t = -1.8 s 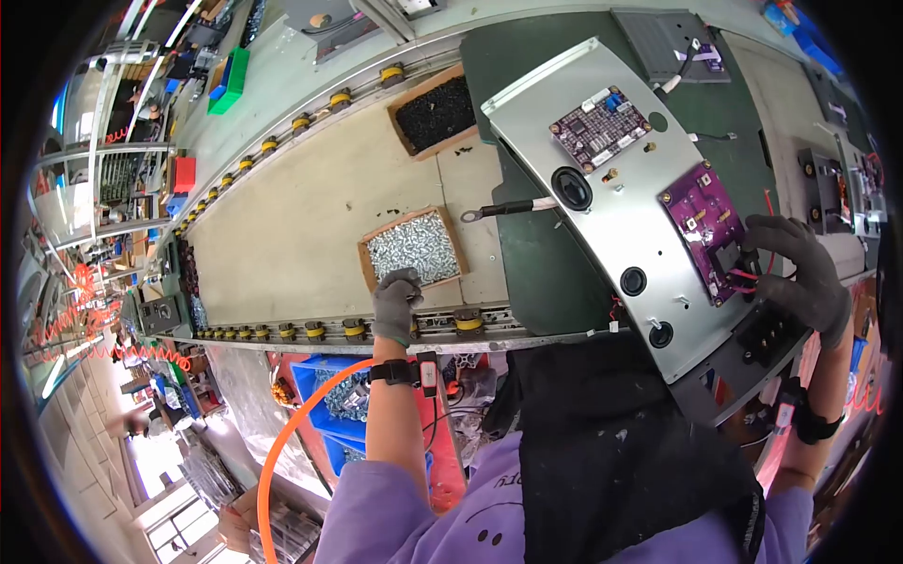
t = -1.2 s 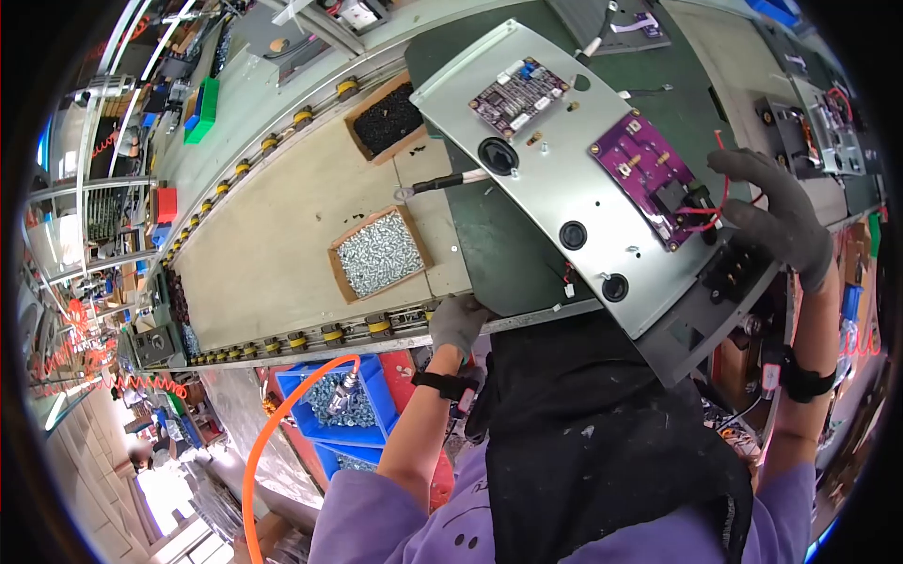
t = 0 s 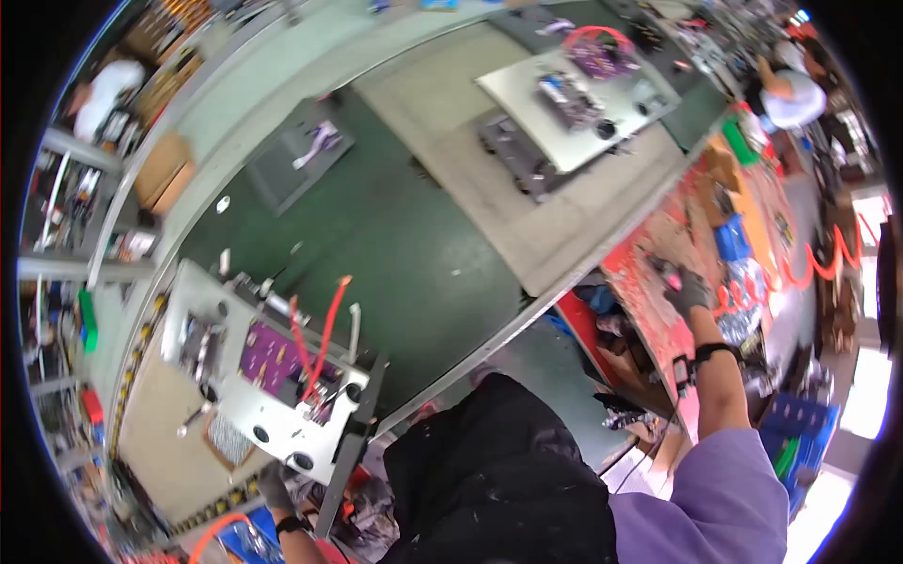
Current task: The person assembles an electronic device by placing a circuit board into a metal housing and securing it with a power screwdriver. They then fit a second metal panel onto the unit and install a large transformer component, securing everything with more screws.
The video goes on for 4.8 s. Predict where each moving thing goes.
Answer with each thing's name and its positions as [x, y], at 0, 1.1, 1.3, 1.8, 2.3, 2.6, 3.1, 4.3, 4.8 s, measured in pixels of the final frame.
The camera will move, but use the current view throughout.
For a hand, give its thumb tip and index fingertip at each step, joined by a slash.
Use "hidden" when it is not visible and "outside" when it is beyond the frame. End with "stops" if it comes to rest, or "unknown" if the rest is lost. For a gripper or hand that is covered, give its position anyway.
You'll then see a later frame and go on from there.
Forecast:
metal chassis with purple circuit board: [268, 381] [268, 381] [268, 381] [279, 392] [277, 405] [269, 403] [272, 416] [273, 393] [267, 387]
red and grey power screwdriver: [670, 276] outside outside [423, 524] [413, 512] [408, 508] [422, 526] [454, 441] [445, 428]
left hand: [274, 465]/[277, 462] [334, 543]/[359, 540] [342, 546]/[362, 538] [314, 469]/[324, 466] [308, 467]/[329, 467] [318, 471]/[329, 469] [342, 496]/[352, 482] [356, 479]/[342, 418] [347, 476]/[338, 411]
right hand: [669, 291]/[682, 267] outside/[430, 550] outside/[431, 552] [432, 562]/[432, 506] [424, 540]/[423, 494] [423, 542]/[418, 490] [435, 561]/[430, 505] [459, 482]/[460, 420] [454, 462]/[456, 406]

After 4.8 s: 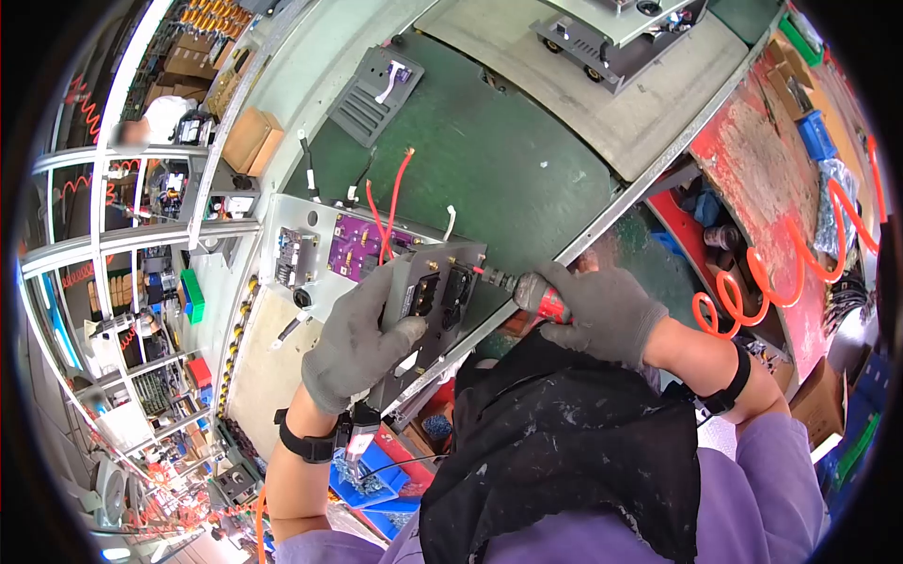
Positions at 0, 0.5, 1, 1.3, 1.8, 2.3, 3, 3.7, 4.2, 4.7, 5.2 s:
metal chassis with purple circuit board: [360, 275] [353, 274] [353, 274] [346, 273] [275, 271] [323, 274] [307, 283] [307, 293] [305, 288] stops
red and grey power screwdriver: [536, 295] [755, 174] hidden hidden hidden hidden hidden hidden hidden hidden hidden
green work pallet: [473, 176] [473, 176] [473, 176] [473, 176] [473, 176] [443, 201] [409, 220] stops
beige work pallet: [607, 78] [607, 78] [607, 78] [607, 78] [607, 78] [607, 78] [607, 78] [607, 78] [607, 78] [556, 31] [578, 17]
left hand: [421, 328]/[418, 261] [350, 349]/[334, 302] [251, 283]/[245, 277] [266, 252]/[275, 250] [279, 376]/[293, 368] [313, 380]/[329, 364] [362, 372]/[363, 372] [346, 381]/[355, 363] [341, 378]/[354, 362] [350, 376]/[358, 365] [341, 378]/[352, 363]
right hand: [545, 334]/[548, 272] [750, 198]/[746, 184] [461, 251]/[428, 203] [374, 241]/[394, 261] [181, 191]/[207, 185] [454, 115]/[461, 94] [509, 163]/[504, 148] [505, 152]/[497, 142] [516, 156]/[502, 139] [585, 136]/[554, 109] [599, 105]/[582, 86]

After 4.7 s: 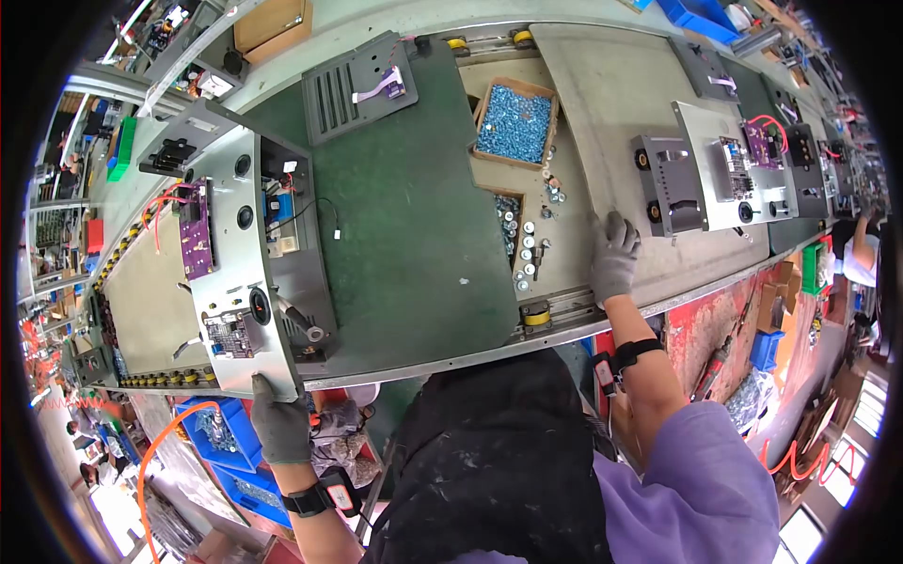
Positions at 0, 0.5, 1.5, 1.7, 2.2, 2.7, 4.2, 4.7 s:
metal chassis with purple circuit board: [243, 254] [243, 249] [237, 255] [237, 255] [241, 258] [234, 260] [236, 269] [237, 274]
beige work pallet: [663, 169] [685, 166] [685, 155] [687, 156] [620, 147] [620, 147] hidden hidden
black cable with ring terminal: [299, 320] [299, 320] [299, 320] [299, 320] [299, 320] [304, 334] [292, 343] [291, 345]
left hand: [263, 378]/[272, 364] [252, 378]/[267, 361] [271, 390]/[293, 376] [295, 378]/[315, 363] [322, 375]/[329, 364] [289, 355]/[285, 345] [295, 338]/[281, 324] [288, 341]/[283, 335]
right hand: [599, 252]/[594, 213] [628, 232]/[628, 207] [624, 192]/[624, 184] [627, 195]/[627, 184] [493, 209]/[472, 203] [318, 359]/[311, 356] [313, 313]/[306, 304] [320, 339]/[303, 338]

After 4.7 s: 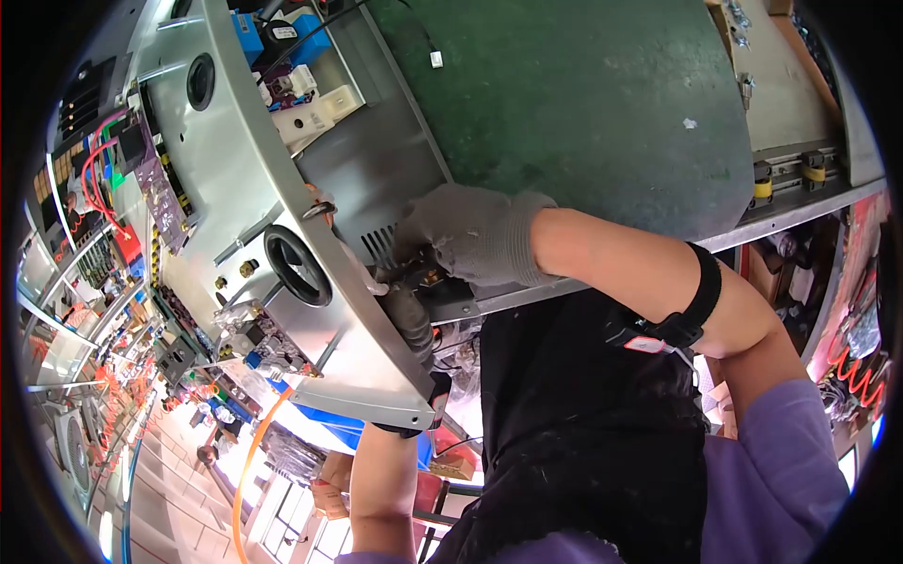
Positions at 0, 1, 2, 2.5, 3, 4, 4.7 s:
left hand: [386, 283]/[374, 269] [381, 285]/[360, 261] [409, 273]/[397, 269] [411, 286]/[401, 282] [414, 282]/[403, 273] [425, 284]/[412, 276] [420, 281]/[411, 265]
right hand: [442, 255]/[411, 259] [420, 248]/[412, 250] [435, 254]/[410, 257] [440, 256]/[432, 255] [442, 250]/[429, 252] [446, 250]/[438, 241] [436, 257]/[442, 244]

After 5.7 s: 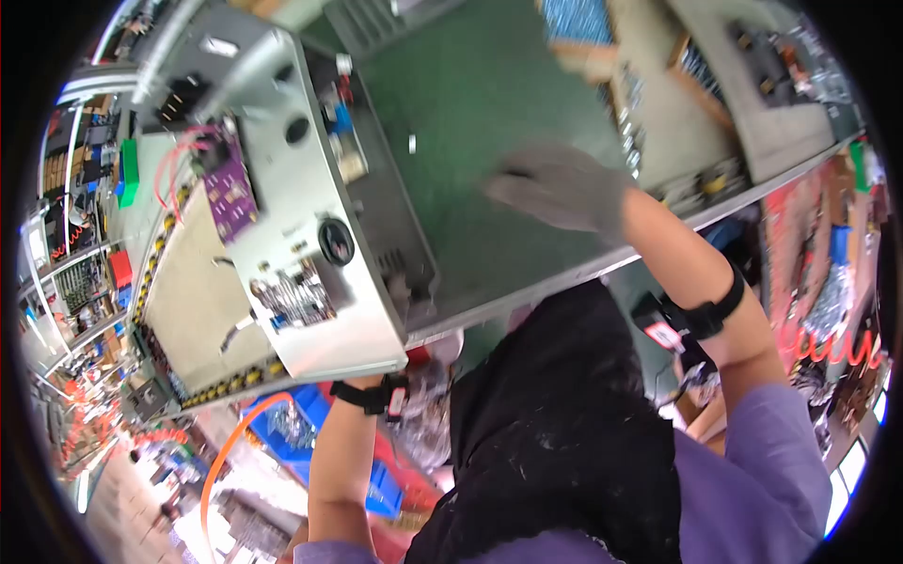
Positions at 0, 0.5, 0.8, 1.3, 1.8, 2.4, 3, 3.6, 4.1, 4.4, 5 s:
metal chassis with purple circuit board: [303, 204] [294, 205] [294, 205] [294, 205] [295, 199] [293, 194] [297, 206] [297, 201] [299, 201] [293, 171] hidden
pneumatic wrench with long socket shaft: hidden hidden hidden outside [373, 67] [375, 97] [376, 99] [375, 95] [387, 100] [406, 60] hidden
left hand: [394, 290]/[385, 274] [401, 281]/[389, 272] [403, 304]/[389, 300] [398, 273]/[382, 271] [398, 277]/[383, 274] [399, 286]/[384, 285] [395, 289]/[381, 288] [404, 285]/[390, 286] [402, 272]/[395, 275] [394, 274]/[379, 279] [494, 155]/[473, 156]

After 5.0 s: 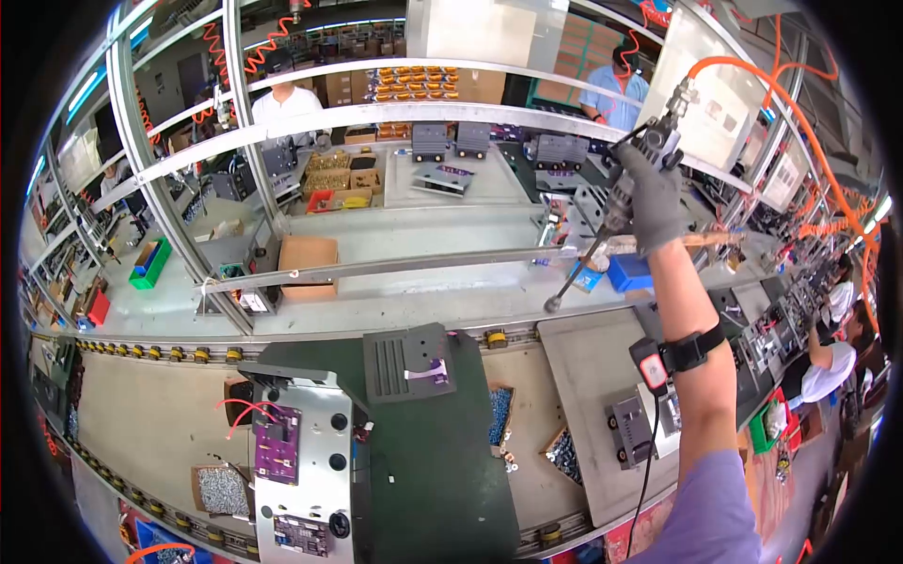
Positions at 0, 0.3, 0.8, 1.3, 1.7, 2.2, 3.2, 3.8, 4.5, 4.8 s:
metal chassis with purple circuit board: [308, 465] [308, 465] [349, 507] [363, 536] [433, 507] [489, 494] stops
pneumatic wrench with long socket shaft: [631, 183] [601, 121] [568, 202] [568, 202] hidden hidden hidden hidden hidden hidden
green work pallet: [416, 465] [416, 465] [416, 465] [416, 465] [427, 443] [454, 438] stops
dark pneumatic screwdriver: hidden hidden hidden hidden hidden outside outside outside [661, 552] [652, 552]
left hand: [384, 504]/[373, 498] [400, 516]/[388, 511] outside/[401, 554] outside/[322, 563] [357, 555]/[359, 541] [331, 528]/[331, 518] [315, 503]/[321, 493] [346, 540]/[346, 525] [309, 509]/[313, 509] [332, 482]/[338, 479]
right hand: [624, 152]/[622, 160] [583, 101]/[614, 103] [397, 356]/[395, 322] [496, 457]/[500, 442] [550, 533]/[551, 529] [583, 537]/[587, 532] outside outside [643, 554]/[655, 548] [657, 540]/[643, 543]

